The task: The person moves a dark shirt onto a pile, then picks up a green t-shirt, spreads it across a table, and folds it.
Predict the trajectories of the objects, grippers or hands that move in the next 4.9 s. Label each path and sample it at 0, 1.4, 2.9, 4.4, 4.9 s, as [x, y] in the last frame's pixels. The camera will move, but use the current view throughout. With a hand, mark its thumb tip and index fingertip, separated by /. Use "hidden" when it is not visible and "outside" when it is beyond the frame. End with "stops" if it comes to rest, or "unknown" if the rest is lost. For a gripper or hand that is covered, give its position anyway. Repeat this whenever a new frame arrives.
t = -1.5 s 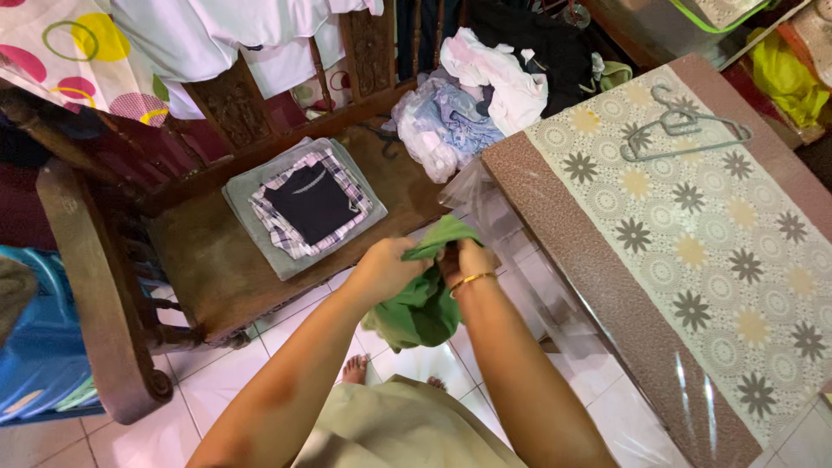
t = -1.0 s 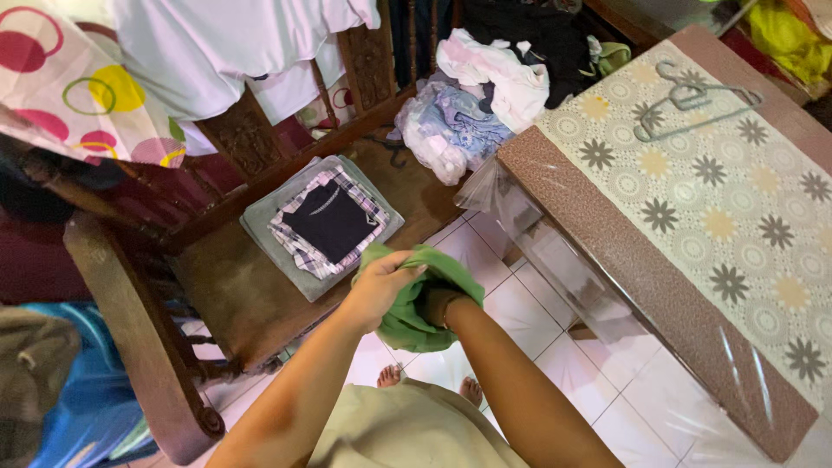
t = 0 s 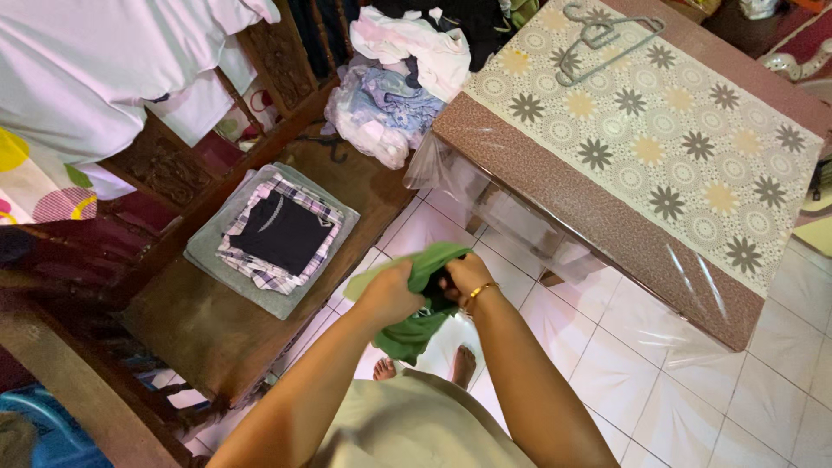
green long-sleeve shirt: [416, 304] [491, 285] [513, 297] [475, 294] [469, 307]
left hand: [422, 298]/[420, 273] [458, 283]/[455, 283] [506, 283]/[494, 266] [470, 287]/[458, 265] [441, 278]/[442, 274]
right hand: [444, 252]/[436, 254] [581, 244]/[577, 250] [551, 244]/[541, 234] [494, 287]/[498, 284] [509, 303]/[487, 293]

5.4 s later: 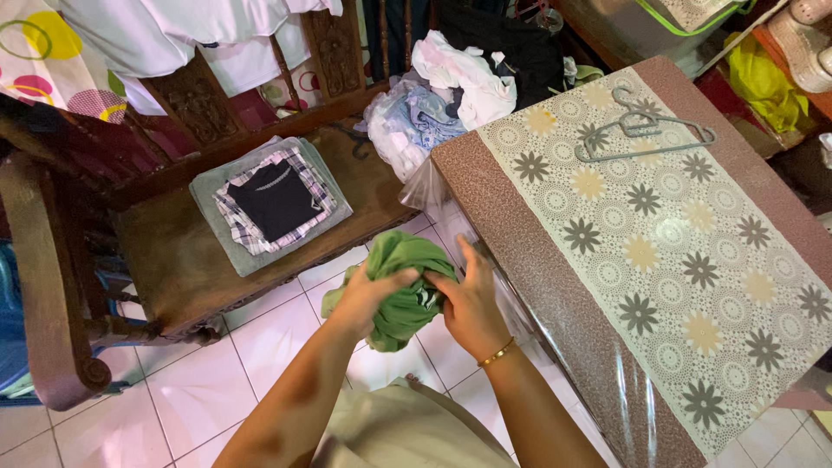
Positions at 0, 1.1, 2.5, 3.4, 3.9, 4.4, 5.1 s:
green long-sleeve shirt: [400, 291] [406, 293] [355, 262] [324, 224] [322, 210] [338, 231] [366, 264]
left hand: [408, 272]/[406, 251] [404, 272]/[393, 249] [350, 237]/[360, 221] [318, 192]/[318, 184] [299, 164]/[296, 159] [334, 193]/[302, 171] [359, 248]/[359, 235]
right hand: [449, 297]/[425, 273] [438, 294]/[430, 266] [403, 262]/[389, 260] [366, 229]/[370, 220] [422, 214]/[412, 229] [429, 218]/[429, 227] [458, 233]/[450, 239]

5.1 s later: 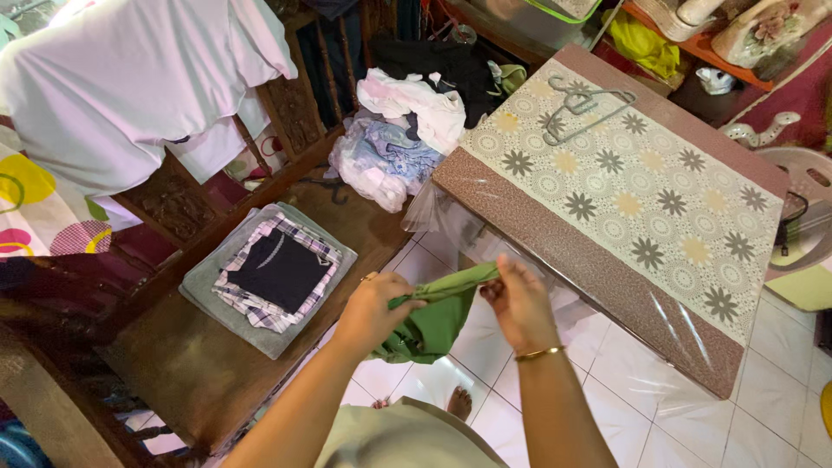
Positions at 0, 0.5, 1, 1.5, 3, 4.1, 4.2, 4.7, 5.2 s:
green long-sleeve shirt: [429, 319] [411, 322] [411, 323] [415, 320] [414, 330] [425, 254] [431, 243] [460, 188] [471, 262]
left hand: [420, 306]/[414, 294] [397, 305]/[406, 291] [399, 306]/[410, 290] [401, 305]/[403, 293] [399, 291]/[410, 294] [377, 248]/[372, 239] [376, 239]/[369, 233] [443, 287]/[423, 255] [461, 245]/[467, 248]
right hand: [500, 263]/[495, 270] [479, 297]/[471, 286] [449, 301]/[463, 288] [461, 287]/[456, 282] [448, 313]/[444, 278] [503, 202]/[480, 199] [518, 184]/[485, 180] [565, 98]/[518, 90] [563, 114]/[530, 92]

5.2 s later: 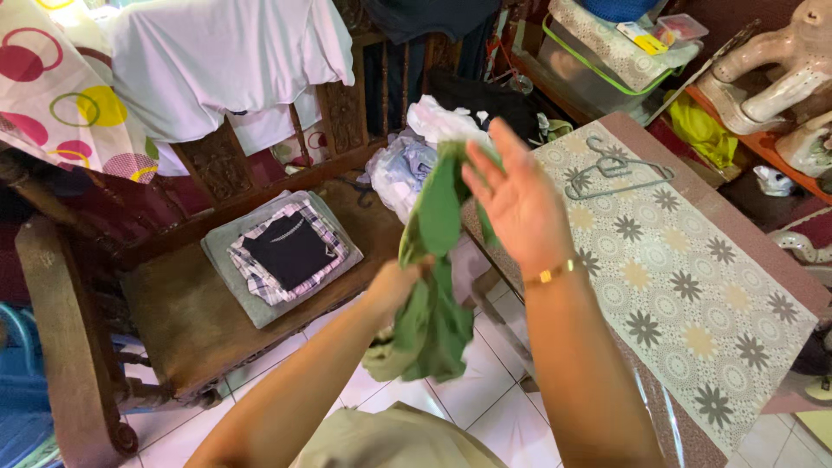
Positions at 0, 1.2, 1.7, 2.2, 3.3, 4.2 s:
green long-sleeve shirt: [429, 279] [430, 245] [445, 276] [442, 284] [390, 291] [426, 300]
left hand: [429, 265]/[437, 270] [359, 138]/[357, 145] [352, 190]/[320, 163] [368, 212]/[375, 199] [388, 214]/[387, 204] [390, 228]/[391, 227]
right hand: [519, 152]/[499, 131] [546, 271]/[542, 261] [562, 243]/[569, 236] [578, 270]/[580, 275] [516, 293]/[511, 302] [539, 305]/[539, 304]

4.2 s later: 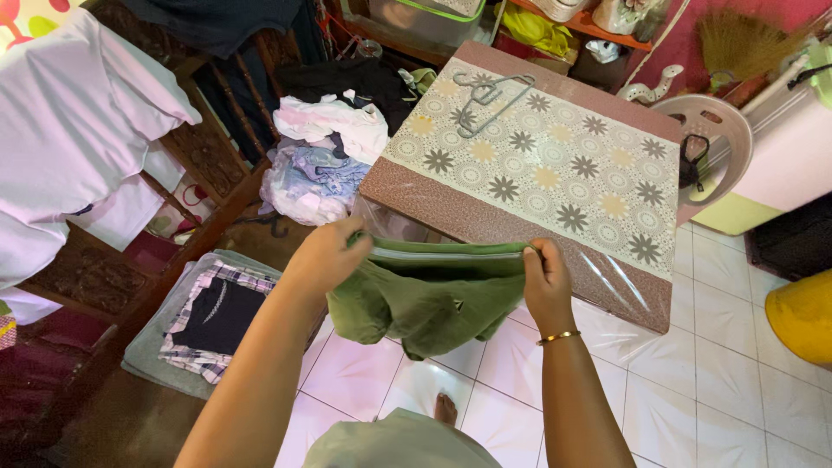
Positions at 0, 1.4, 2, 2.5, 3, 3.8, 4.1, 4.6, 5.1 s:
green long-sleeve shirt: [426, 294] [582, 307] [687, 261] [605, 173] [560, 216] [599, 167] [576, 179] [539, 179] [516, 165]
left hand: [364, 242]/[362, 240] [601, 224]/[608, 245] [685, 211]/[688, 191] [583, 157]/[585, 130] [520, 201]/[527, 172] [517, 139]/[524, 126] [491, 151]/[490, 151] [452, 137]/[475, 124] [422, 184]/[432, 173]
right hand: [527, 251]/[525, 250] [617, 321]/[619, 303] [746, 252]/[778, 243] [641, 145]/[664, 128] [559, 238]/[592, 226] [566, 203]/[605, 186] [534, 216]/[546, 198] [442, 215]/[447, 204] [425, 202]/[419, 193]

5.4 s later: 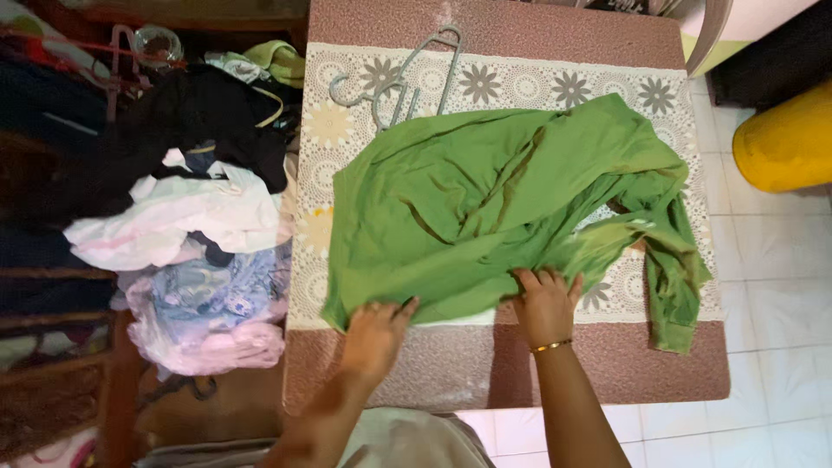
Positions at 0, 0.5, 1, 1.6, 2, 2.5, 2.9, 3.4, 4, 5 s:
green long-sleeve shirt: [494, 211] [488, 243] [482, 257] [458, 281] [478, 271] [467, 285] [468, 271] [504, 289] [533, 301] [509, 235]
left hand: [397, 329]/[413, 296] [323, 355]/[312, 350] [342, 376]/[327, 343] [311, 424]/[285, 388] [509, 417]/[515, 407] [544, 434]/[552, 410] [490, 420]/[459, 389] [489, 407]/[474, 399] [544, 328]/[544, 315] [435, 86]/[430, 62]
right hand: [514, 295]/[514, 269] [451, 405]/[447, 384] [517, 318]/[508, 318] [469, 418]/[465, 395] [593, 356]/[593, 344] [606, 302]/[628, 282] [652, 355]/[672, 349] [709, 358]/[722, 368] [695, 308]/[703, 299] [696, 159]/[700, 155]

